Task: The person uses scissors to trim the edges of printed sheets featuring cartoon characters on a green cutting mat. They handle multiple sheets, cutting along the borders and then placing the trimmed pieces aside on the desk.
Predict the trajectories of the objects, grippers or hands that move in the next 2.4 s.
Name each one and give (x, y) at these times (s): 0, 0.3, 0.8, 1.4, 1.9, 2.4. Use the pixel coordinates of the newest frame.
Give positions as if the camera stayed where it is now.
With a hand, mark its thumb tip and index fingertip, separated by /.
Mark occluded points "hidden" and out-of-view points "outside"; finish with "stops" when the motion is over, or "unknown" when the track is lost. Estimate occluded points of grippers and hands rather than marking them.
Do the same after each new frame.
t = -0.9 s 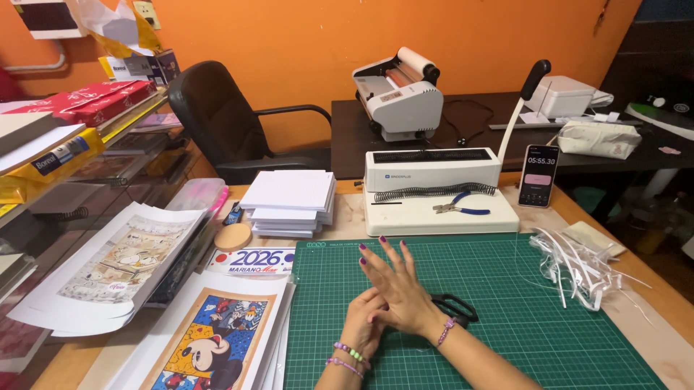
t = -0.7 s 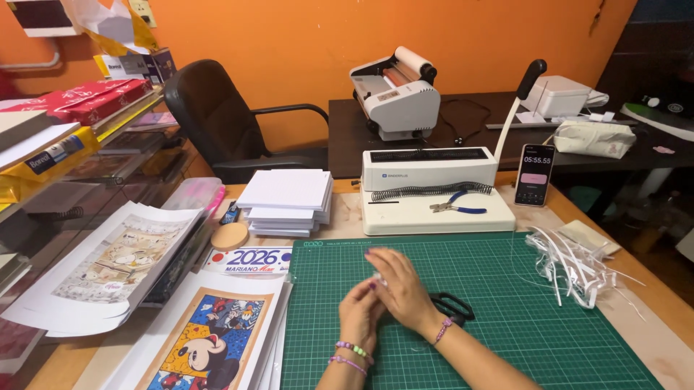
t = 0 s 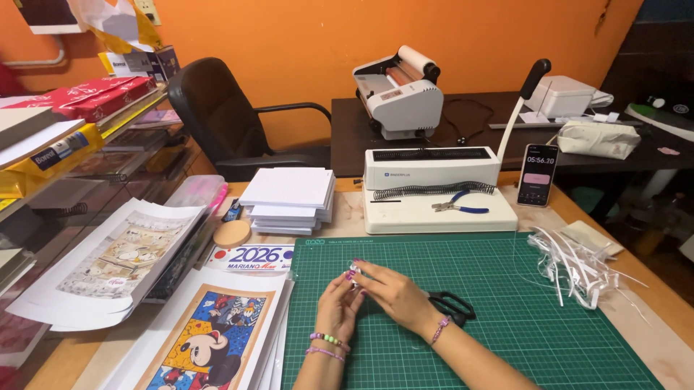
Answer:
small white paper scrap: (354, 272) (357, 273) (372, 277) (475, 247) hidden hidden
bunch of white paper trimming strips: (576, 268) (576, 268) (576, 268) (576, 268) (572, 260) (591, 255)
left hand: (351, 278)/(349, 274) (354, 278)/(355, 274) (365, 274)/(379, 275) (363, 283)/(372, 277) (440, 291)/(437, 265) (529, 291)/(523, 263)
right hand: (365, 290)/(350, 273) (362, 285)/(354, 274) (381, 274)/(377, 278) (474, 241)/(472, 239) (567, 259)/(562, 242) (549, 274)/(543, 253)

